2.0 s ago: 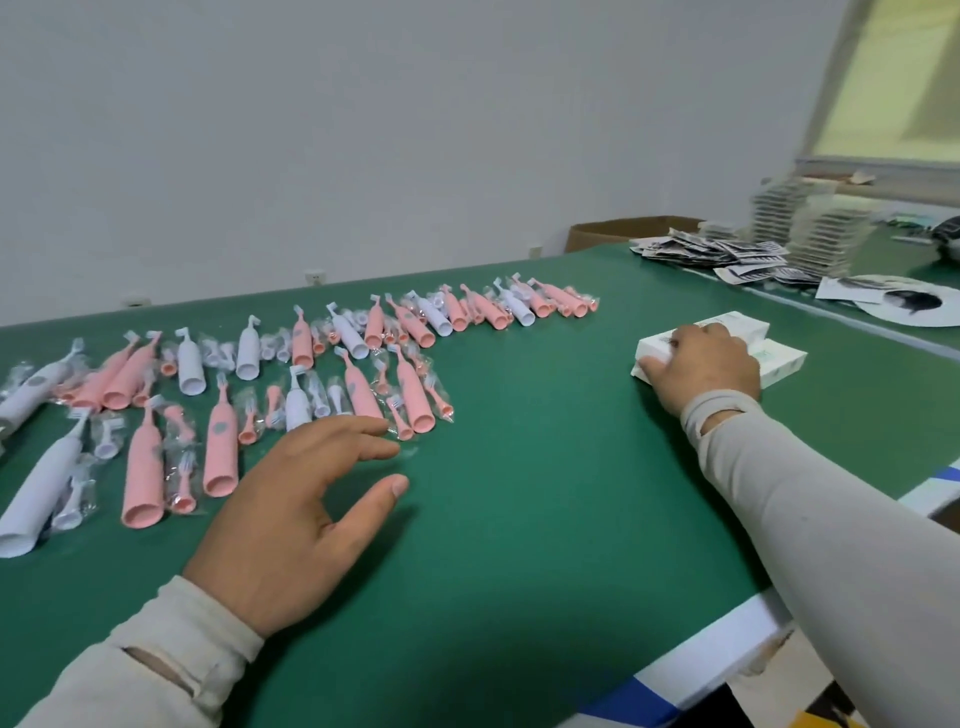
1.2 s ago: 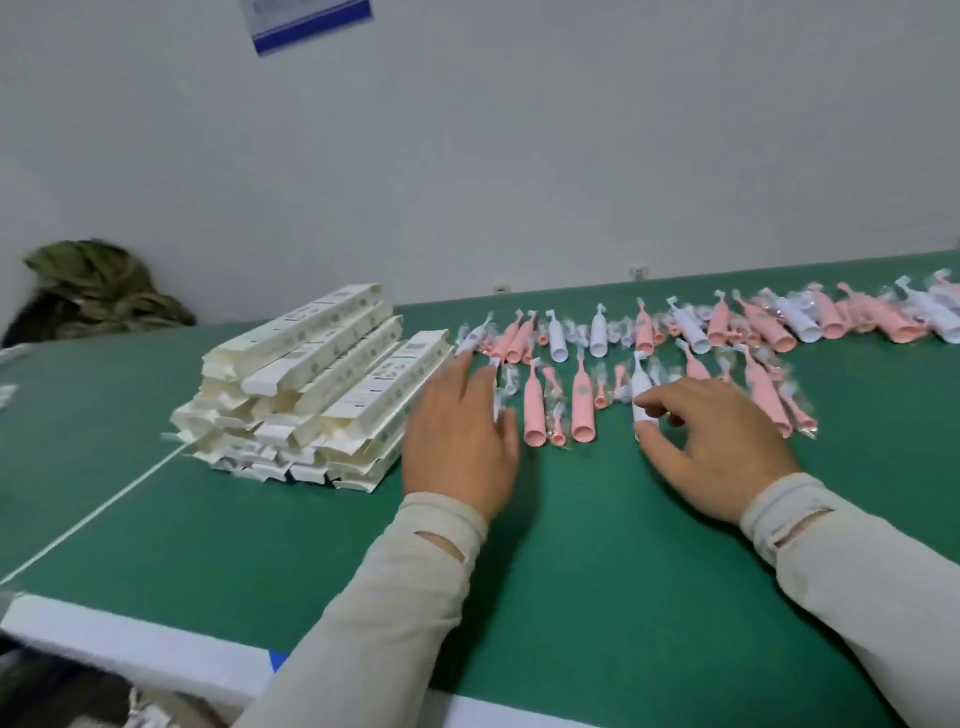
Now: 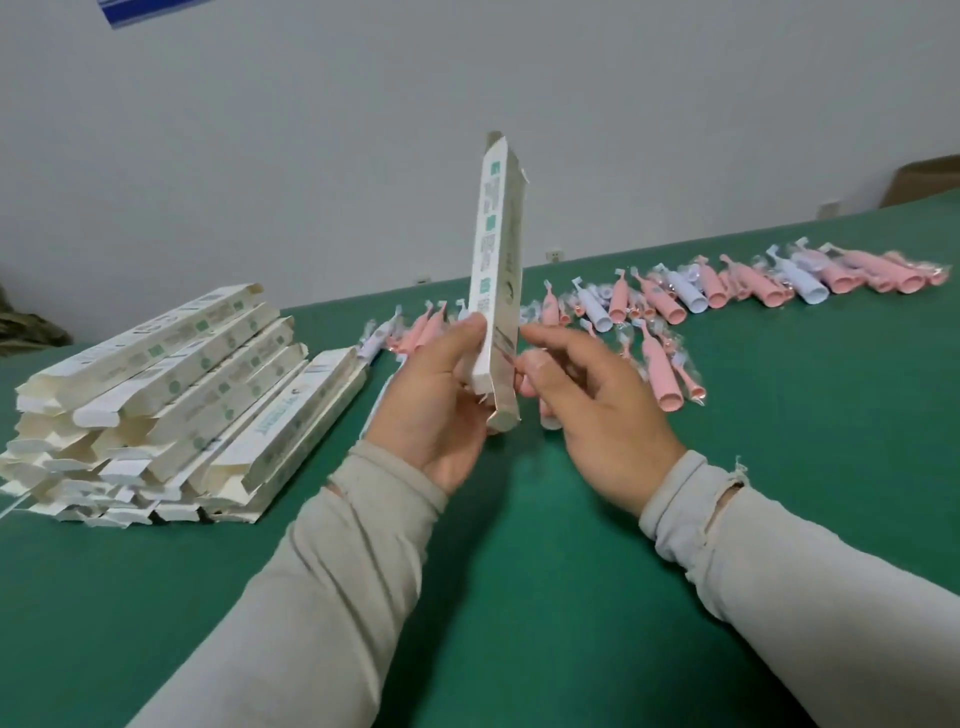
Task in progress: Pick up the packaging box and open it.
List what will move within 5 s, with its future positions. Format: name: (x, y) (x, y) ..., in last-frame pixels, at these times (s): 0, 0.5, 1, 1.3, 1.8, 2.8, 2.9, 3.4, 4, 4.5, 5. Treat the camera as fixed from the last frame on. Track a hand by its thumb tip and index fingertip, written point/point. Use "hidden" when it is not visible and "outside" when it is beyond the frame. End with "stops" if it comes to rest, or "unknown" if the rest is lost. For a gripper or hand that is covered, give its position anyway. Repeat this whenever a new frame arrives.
white Wisdent packaging box: (497, 278) (474, 306) (432, 354) (422, 359) (437, 345) (456, 349) (457, 348) (542, 338) (522, 326) (513, 342) (519, 347)
pink electric toothbrush: (660, 371) (660, 371) (660, 371) (660, 371) (660, 371) (660, 371) (660, 371) (660, 371) (660, 371) (655, 351) (686, 340)
left hand: (479, 323)/(508, 327) (498, 331)/(530, 342) (440, 302)/(484, 328) (436, 313)/(488, 323) (473, 316)/(523, 333) (488, 315)/(514, 334) (491, 315)/(511, 334) (502, 408)/(468, 338) (496, 382)/(460, 347) (489, 386)/(443, 364) (495, 391)/(449, 366)
right hand: (527, 359)/(517, 331) (509, 396)/(519, 362) (525, 383)/(509, 413) (511, 402)/(505, 411) (502, 401)/(527, 403) (526, 392)/(533, 385) (529, 394)/(546, 379) (630, 276)/(612, 302) (619, 330)/(625, 312) (665, 371)/(639, 371) (698, 359)/(721, 360)

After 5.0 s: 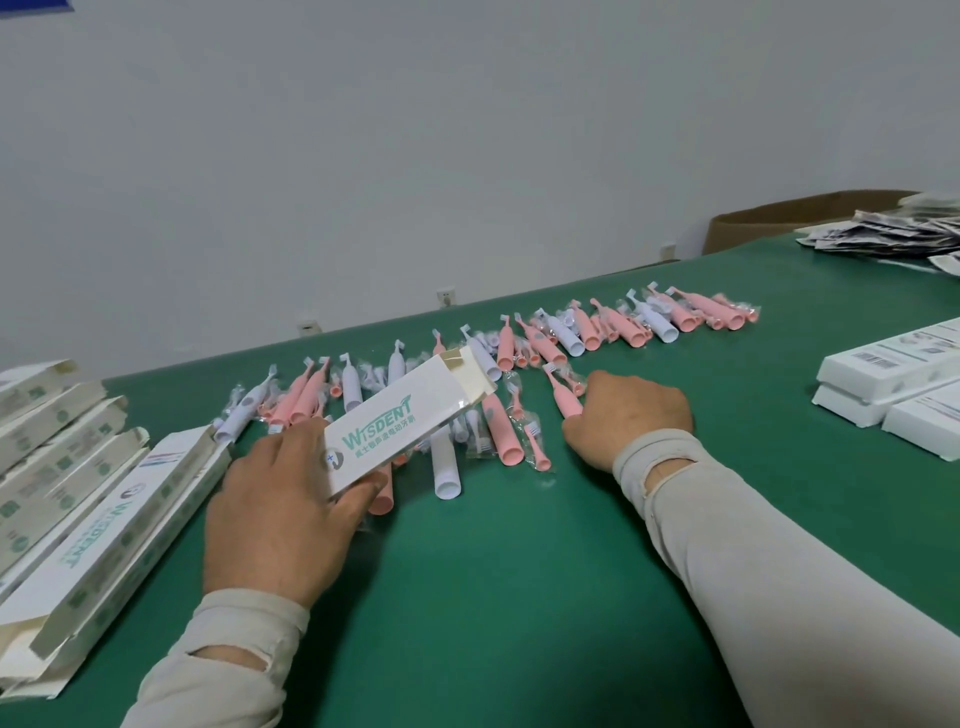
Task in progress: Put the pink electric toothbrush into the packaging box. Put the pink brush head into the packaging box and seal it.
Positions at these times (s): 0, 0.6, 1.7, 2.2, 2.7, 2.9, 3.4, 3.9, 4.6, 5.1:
white Wisdent packaging box: (402, 420) (411, 425) (416, 434) (415, 432) (414, 430) (415, 435) (412, 429) (413, 428) (420, 435) (415, 441)
pink electric toothbrush: (567, 399) (598, 401) (528, 388) (492, 414) (481, 412) hidden hidden hidden hidden hidden
wrapped pink brush head: (527, 397) (527, 397) (527, 397) (527, 397) (527, 397) (527, 397) (527, 397) (527, 397) (622, 421) (518, 429)
left hand: (380, 469)/(326, 445) (385, 476)/(332, 438) (380, 491)/(344, 437) (383, 485)/(337, 431) (386, 486)/(343, 437) (386, 491)/(345, 436) (381, 484)/(337, 434) (381, 480)/(340, 428) (378, 493)/(343, 434) (382, 491)/(347, 435)
right hand: (581, 408)/(601, 409) (588, 421)/(621, 395) (493, 394)/(508, 399) (511, 387)/(526, 361) (505, 391)/(497, 384) (506, 412)/(477, 412) (507, 420)/(477, 403) (487, 422)/(473, 404) (619, 427)/(636, 413) (514, 402)/(505, 386)

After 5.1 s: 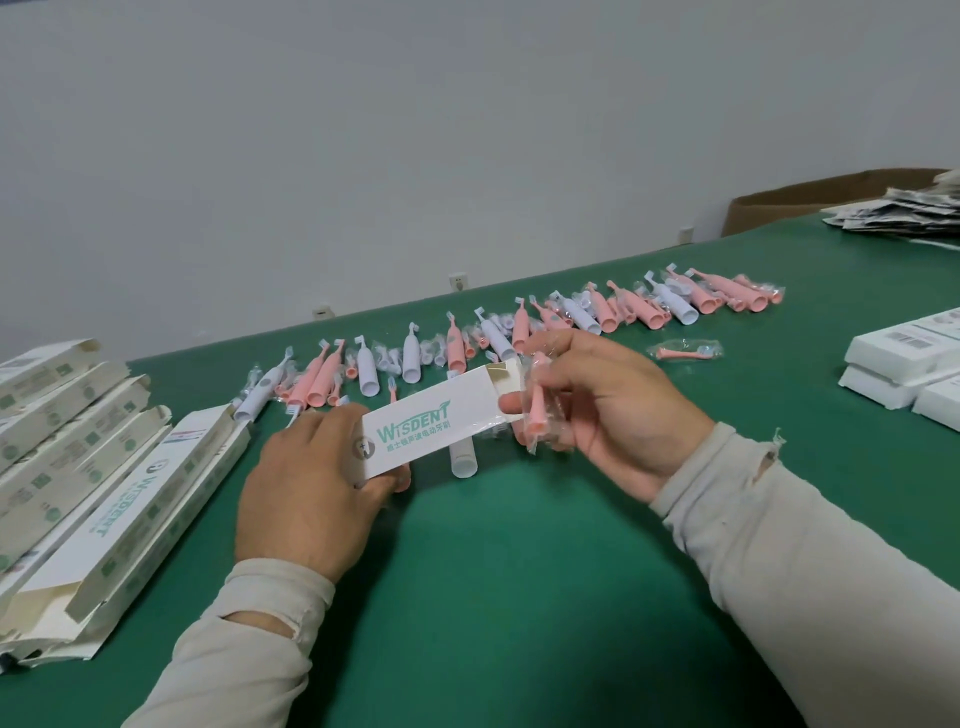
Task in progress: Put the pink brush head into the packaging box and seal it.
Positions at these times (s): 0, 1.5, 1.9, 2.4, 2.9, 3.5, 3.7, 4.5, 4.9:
white Wisdent packaging box: (432, 420) (451, 427) (450, 427) (453, 426) (455, 422) (446, 414) (445, 410) (452, 426) (445, 422)
wrapped pink brush head: (537, 405) (541, 377) (537, 381) (530, 397) hidden hidden hidden hidden hidden
wrapped pink brush head: (686, 351) (686, 351) (686, 351) (686, 351) (686, 351) (683, 378) (632, 350) (526, 383) (517, 377)
left hand: (399, 468)/(364, 414) (423, 471)/(385, 414) (421, 472)/(385, 416) (423, 471)/(383, 413) (427, 467)/(386, 414) (414, 464)/(375, 416) (412, 460)/(373, 413) (415, 470)/(385, 411) (411, 465)/(375, 406)
right hand: (534, 379)/(524, 364) (556, 366)/(544, 367) (550, 364)/(560, 363) (538, 384)/(536, 376) (600, 323)/(594, 327) (712, 378)/(702, 374) (633, 346)/(645, 362) (522, 371)/(527, 368) (540, 380)/(522, 361)

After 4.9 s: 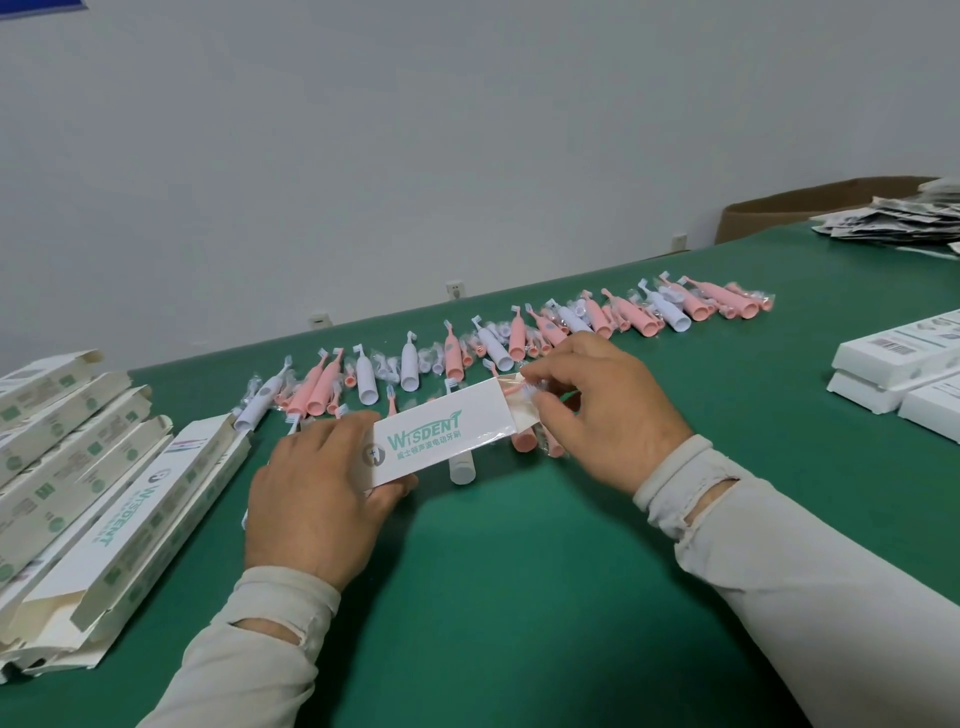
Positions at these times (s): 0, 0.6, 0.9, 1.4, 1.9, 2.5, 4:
white Wisdent packaging box: (442, 429) (447, 431) (448, 431) (444, 427) (442, 426) (506, 406) outside
left hand: (410, 472)/(374, 415) (413, 476)/(378, 420) (416, 475)/(379, 418) (412, 472)/(376, 422) (413, 471)/(375, 415) (484, 451)/(431, 398) (418, 458)/(420, 450)
right hand: (535, 388)/(518, 369) (556, 412)/(528, 343) (522, 417)/(501, 389) (523, 385)/(520, 355) (511, 391)/(501, 390) (499, 452)/(479, 390) (478, 416)/(475, 402)

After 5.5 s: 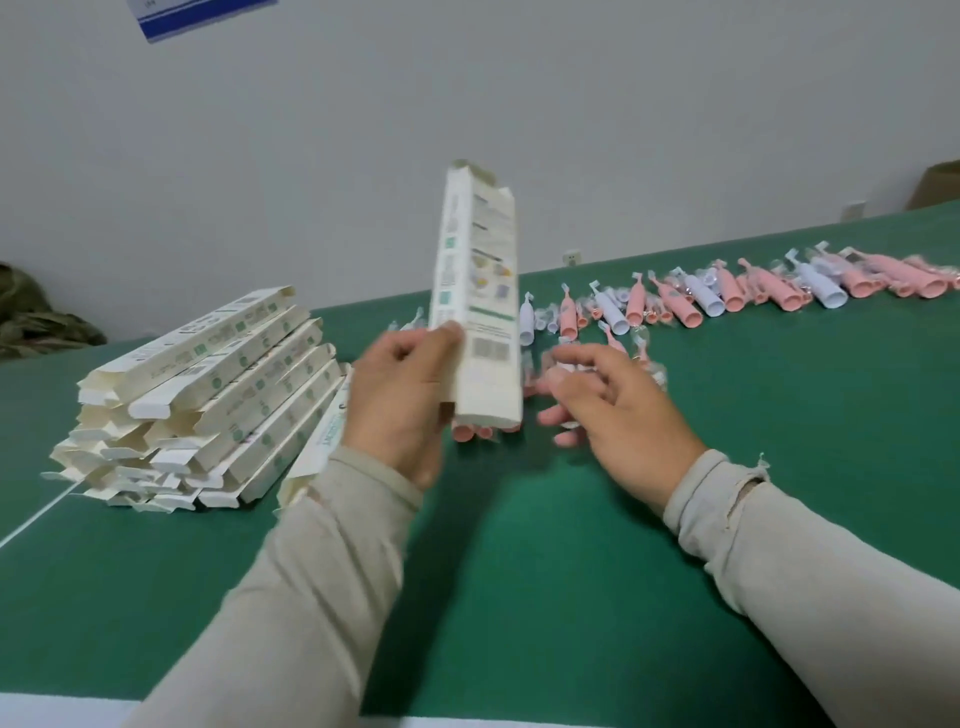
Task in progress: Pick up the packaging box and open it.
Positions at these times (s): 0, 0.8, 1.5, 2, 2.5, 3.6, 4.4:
white Wisdent packaging box: (480, 300) (485, 340) (435, 364) (449, 359) (447, 360) (563, 357) (530, 350)
left hand: (455, 334)/(462, 350) (498, 324)/(526, 331) (470, 328)/(483, 316) (487, 329)/(498, 325) (481, 330)/(487, 324) (540, 407)/(495, 373) (504, 390)/(464, 342)
right hand: (547, 373)/(542, 362) (535, 388)/(525, 407) (516, 425)/(520, 420) (516, 398)/(531, 408) (538, 399)/(525, 381) (635, 346)/(628, 337) (663, 330)/(647, 296)

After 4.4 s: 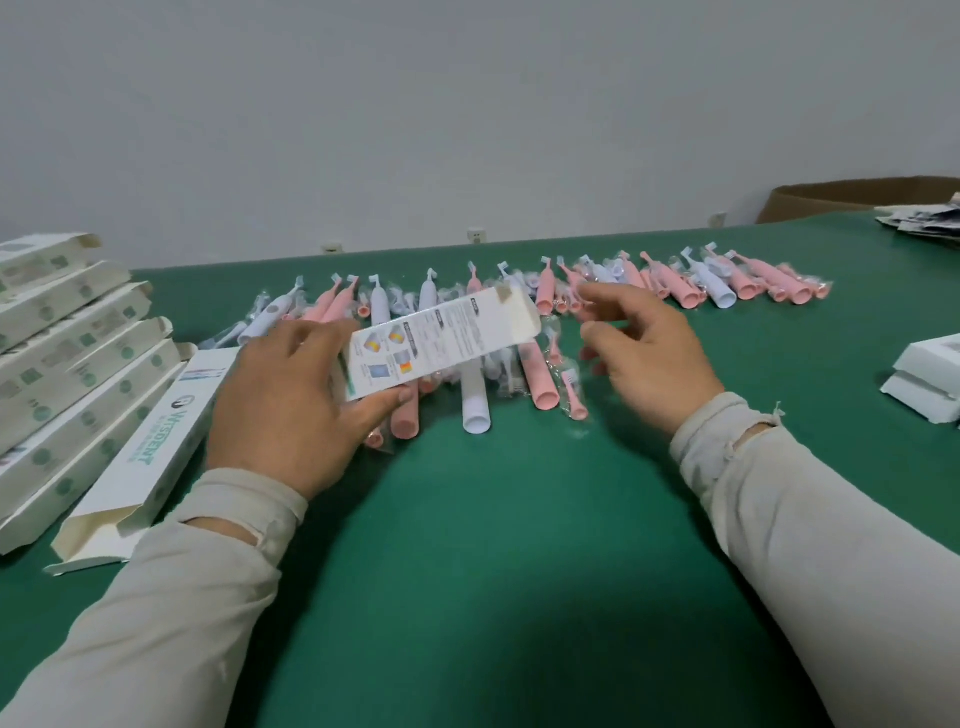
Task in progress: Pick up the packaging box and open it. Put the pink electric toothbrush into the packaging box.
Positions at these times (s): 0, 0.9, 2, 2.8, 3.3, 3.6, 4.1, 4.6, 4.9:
white Wisdent packaging box: (435, 342) (422, 335) (438, 356) (438, 358) (445, 361) (443, 359) (453, 359) (446, 352) (442, 360)
pink electric toothbrush: (537, 374) (579, 377) (613, 306) (575, 333) (547, 348) (543, 347) (548, 351) (536, 342) hidden
wrapped pink brush head: (573, 395) (626, 475) (651, 455) (651, 455) (651, 455) (651, 455) (651, 455) hidden hidden
wrapped pink brush head: (554, 345) (611, 337) (615, 346) stops
left hand: (401, 390)/(351, 327) (388, 387)/(332, 330) (408, 406)/(361, 341) (408, 406)/(360, 338) (413, 409)/(368, 343) (414, 410)/(363, 342) (418, 409)/(374, 343) (412, 400)/(365, 340) (413, 410)/(362, 343)
right hand: (585, 326)/(570, 285) (565, 387)/(599, 395) (591, 316)/(604, 301) (653, 297)/(633, 315) (597, 321)/(598, 324) (564, 340)/(566, 336) (562, 355)/(541, 337) (541, 357)/(526, 330) (518, 387)/(499, 351)

